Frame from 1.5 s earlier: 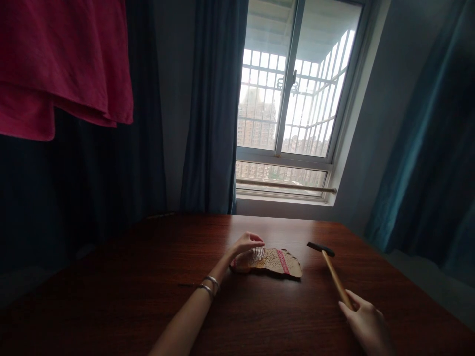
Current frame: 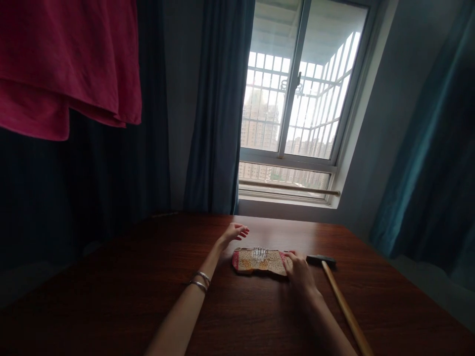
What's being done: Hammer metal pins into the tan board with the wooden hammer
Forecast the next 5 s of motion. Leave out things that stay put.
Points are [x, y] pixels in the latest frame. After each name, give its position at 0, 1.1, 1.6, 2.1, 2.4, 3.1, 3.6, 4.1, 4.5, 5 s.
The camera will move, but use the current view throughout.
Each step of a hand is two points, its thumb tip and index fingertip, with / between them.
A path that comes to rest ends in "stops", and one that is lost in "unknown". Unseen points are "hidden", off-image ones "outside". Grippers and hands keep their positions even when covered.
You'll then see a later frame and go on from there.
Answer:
metal pin: [190, 285] [190, 285] [190, 285] [210, 280] [223, 276] [247, 270] [264, 265] [265, 240] [262, 247] [265, 250]
left hand: [248, 227]/[249, 232] [187, 288]/[187, 290] [179, 287]/[180, 296] [185, 288]/[190, 289] [186, 286]/[188, 292] [246, 270]/[244, 272] [266, 266]/[265, 269] [268, 237]/[267, 239] [267, 239]/[262, 247] [266, 250]/[263, 249]
right hand: [288, 261]/[285, 257] [286, 267]/[281, 266] [286, 270]/[281, 268] [285, 270]/[281, 269] [285, 269]/[280, 269] [267, 269]/[263, 267] [265, 269]/[262, 265] [273, 249]/[272, 248] [272, 251]/[269, 251] [272, 254]/[268, 255]

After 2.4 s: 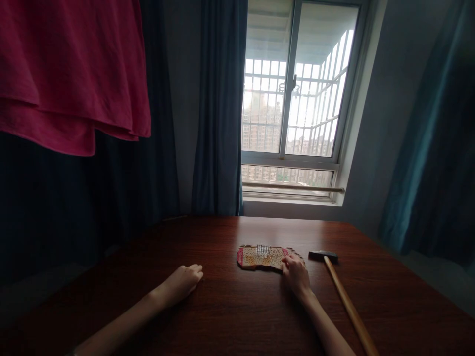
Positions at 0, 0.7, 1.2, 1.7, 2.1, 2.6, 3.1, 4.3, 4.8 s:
metal pin: [228, 270] [250, 264] [265, 260] [267, 237] [265, 243] [267, 246] [266, 246] [272, 247] [271, 248]
left hand: [196, 278]/[197, 284] [248, 263]/[247, 265] [267, 260]/[266, 263] [269, 234]/[268, 236] [268, 236]/[264, 244] [268, 246]/[265, 246] [265, 249]/[266, 246] [272, 248]/[272, 247] [271, 248]/[271, 247]
right hand: [286, 263]/[281, 263] [268, 263]/[264, 261] [266, 262]/[263, 259] [274, 244]/[274, 244] [273, 247]/[271, 247] [274, 250]/[270, 251] [274, 249]/[271, 250] [274, 250]/[271, 252] [334, 284]/[338, 277]

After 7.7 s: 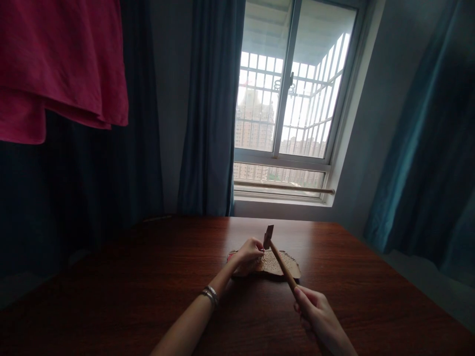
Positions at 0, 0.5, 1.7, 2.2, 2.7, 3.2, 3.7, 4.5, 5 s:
wooden-handled hammer: [286, 272] [286, 274] [287, 272] [287, 274] [257, 290] [221, 309] [183, 325] [159, 329] [156, 324]
left hand: [264, 254]/[265, 254] [264, 254]/[264, 254] [263, 254]/[265, 254] [265, 254]/[264, 254] [251, 226]/[247, 234] [231, 269]/[215, 283] [191, 291]/[183, 293] [175, 294]/[169, 294] [186, 282]/[176, 276]

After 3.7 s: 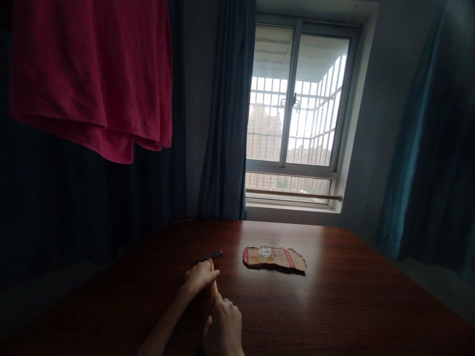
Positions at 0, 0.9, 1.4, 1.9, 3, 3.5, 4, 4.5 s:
wooden-handled hammer: [215, 292] [197, 293] [193, 293] [197, 287] stops
left hand: [218, 270]/[211, 273] [206, 272]/[201, 273] [213, 265]/[205, 261] [260, 264]/[258, 242] [262, 268]/[263, 242] [262, 269]/[262, 241] [262, 270]/[262, 246] [264, 267]/[259, 248]
right hand: [216, 323]/[213, 301] [183, 335]/[198, 299] unknown

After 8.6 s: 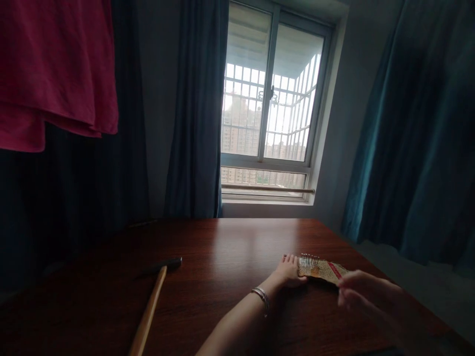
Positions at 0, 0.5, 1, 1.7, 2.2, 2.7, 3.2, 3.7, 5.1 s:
wooden-handled hammer: [153, 299] [153, 299] [153, 299] [153, 299] [137, 314] [114, 321] [125, 295] [125, 289] [125, 289]
tan board with red stripes: [319, 271] [291, 267] [238, 260] [204, 257] [201, 253] [199, 253] [200, 248] [205, 247] [207, 250]
left hand: [309, 280]/[299, 258] [281, 280]/[277, 260] [225, 275]/[228, 252] [189, 270]/[194, 250] [168, 277]/[169, 273] [140, 283]/[142, 266] [157, 260]/[159, 244] [196, 243]/[193, 231] [193, 243]/[196, 243]

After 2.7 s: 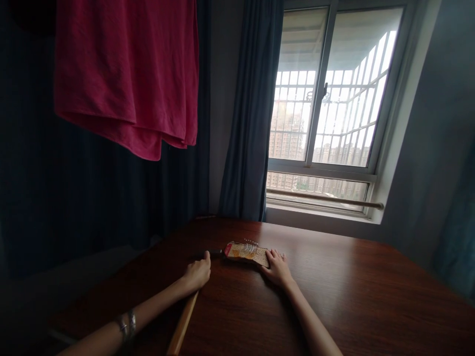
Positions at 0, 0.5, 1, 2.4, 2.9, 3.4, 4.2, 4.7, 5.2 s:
wooden-handled hammer: [191, 296] [198, 276] [198, 271] stops
metal pin: hidden hidden hidden hidden hidden [245, 242] [248, 271] stops
metal pin: hidden hidden hidden hidden hidden [260, 244] [256, 271] stops
left hand: [207, 268]/[208, 253] [218, 251]/[219, 237] [248, 243]/[245, 231] [244, 242]/[247, 243] [244, 242]/[246, 244] [245, 238]/[245, 241] [247, 275]/[243, 272] [251, 247]/[250, 248] [246, 246]/[247, 240]
right hand: [261, 266]/[266, 251] [262, 260]/[266, 247] [263, 260]/[263, 246] [259, 245]/[257, 246] [260, 245]/[258, 247] [259, 245]/[258, 246] [260, 277]/[260, 273] [258, 249]/[259, 250] [258, 248]/[256, 244]

